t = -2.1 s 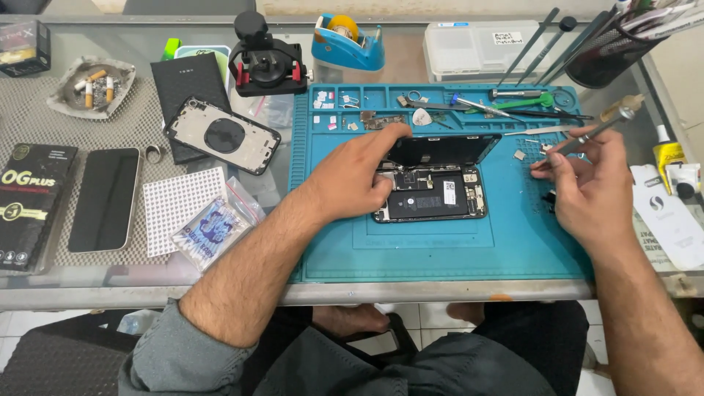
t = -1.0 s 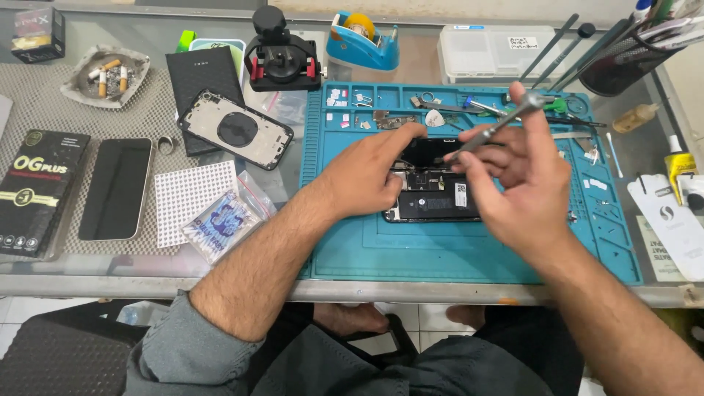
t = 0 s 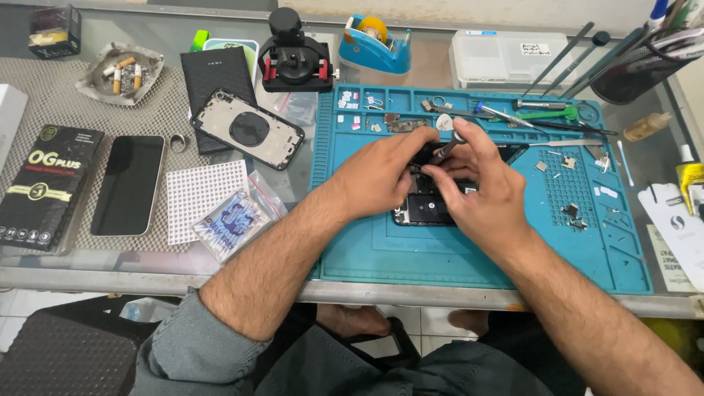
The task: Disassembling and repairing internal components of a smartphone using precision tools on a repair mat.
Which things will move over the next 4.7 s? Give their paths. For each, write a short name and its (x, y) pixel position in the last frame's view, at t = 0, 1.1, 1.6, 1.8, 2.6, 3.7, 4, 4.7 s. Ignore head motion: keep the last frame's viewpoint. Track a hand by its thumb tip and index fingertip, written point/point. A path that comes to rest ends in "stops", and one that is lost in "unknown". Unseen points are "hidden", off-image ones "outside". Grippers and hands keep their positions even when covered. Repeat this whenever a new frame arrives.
silver precision screwdriver: (444, 150) (443, 151) (446, 149) (446, 148) (524, 152) (634, 157) (648, 154) (575, 61)
opened smartphone with raised screen: (429, 188) (427, 188) (427, 188) (426, 188) (448, 184) (460, 183) stops
right hand: (428, 169)/(458, 124) (437, 160)/(450, 122) (439, 159)/(453, 119) (431, 162)/(455, 117) (488, 175)/(572, 113) (608, 162)/(614, 154) (619, 158)/(626, 148) (551, 69)/(554, 61)

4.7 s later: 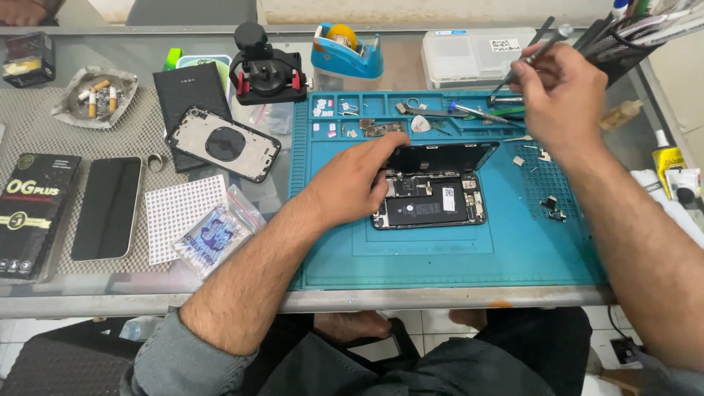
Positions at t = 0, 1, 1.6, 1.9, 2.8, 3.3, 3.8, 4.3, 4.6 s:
silver precision screwdriver: (530, 59) (516, 60) stops
black tweezers: hidden hidden (525, 119) (528, 121) (464, 188) (462, 186) stops
right hand: (517, 66)/(520, 57) (507, 62)/(507, 57) (544, 119)/(532, 111) (542, 117)/(536, 117) (455, 201)/(446, 192) (448, 199)/(444, 193) stops

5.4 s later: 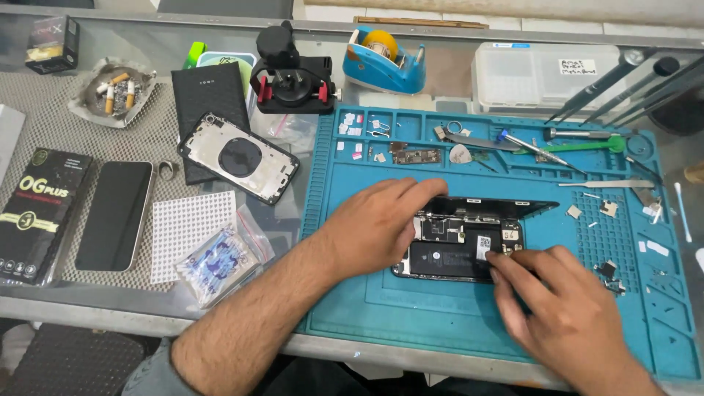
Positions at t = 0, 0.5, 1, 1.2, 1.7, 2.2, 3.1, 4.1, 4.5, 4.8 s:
silver precision screwdriver: (594, 88) (594, 88) (594, 88) (594, 88) (594, 88) (582, 79) (499, 206) (468, 210) (465, 214) (467, 217)
black tweezers: (508, 261) (508, 263) (620, 171) (601, 164) hidden hidden (610, 174) stops
opened smartphone with raised screen: (464, 238) (467, 234) (471, 234) (472, 235) (473, 239) (473, 241) (455, 241) (448, 242) stops
left hand: (397, 223)/(442, 195) (410, 221)/(443, 194) (411, 215)/(446, 187) (411, 215)/(446, 184) (412, 220)/(449, 185) (412, 220)/(449, 186) (416, 224)/(455, 188) (419, 218)/(457, 181) stops
right hand: (495, 276)/(494, 255) (496, 286)/(486, 262) (629, 182)/(622, 165) (613, 173)/(601, 152) (584, 108)/(591, 115) (562, 95)/(581, 94) (466, 229)/(526, 175) (458, 220)/(485, 182) (455, 222)/(473, 188) (467, 218)/(473, 191)

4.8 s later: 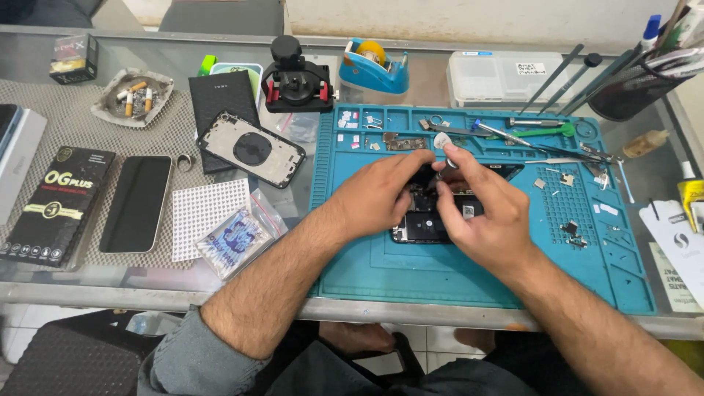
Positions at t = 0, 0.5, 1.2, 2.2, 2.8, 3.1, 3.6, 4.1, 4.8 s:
silver precision screwdriver: (443, 174) (441, 176) (443, 174) (612, 177) (617, 179) (629, 179) (634, 120) (544, 88) (546, 80)
opened smartphone with raised screen: (431, 205) (431, 202) (430, 203) (454, 203) stops
right hand: (444, 178)/(446, 148) (448, 180)/(450, 148) (439, 184)/(452, 146) (590, 189)/(588, 175) (599, 183)/(605, 176) (609, 180)/(616, 174) (603, 129)/(605, 120) (530, 93)/(531, 87) (561, 154)/(553, 142)

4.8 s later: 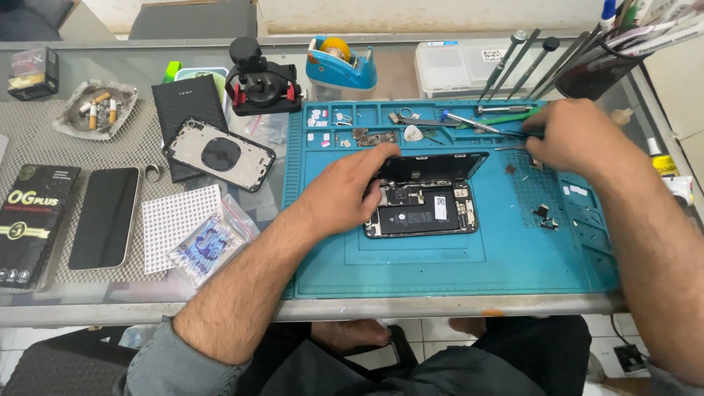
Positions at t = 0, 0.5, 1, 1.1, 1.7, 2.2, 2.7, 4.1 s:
black tweezers: (523, 134) (563, 101) (444, 189) (444, 190) (440, 192) (435, 192) (432, 197) (557, 178)
small metal connector bracket: hidden hidden hidden hidden (416, 194) (416, 194) (414, 194) (534, 173)
right hand: (531, 139)/(523, 127) (558, 127)/(553, 105) (446, 206)/(435, 198) (444, 207)/(434, 198) (440, 206)/(426, 199) (442, 207)/(424, 199) (436, 210)/(419, 204) (579, 197)/(558, 178)

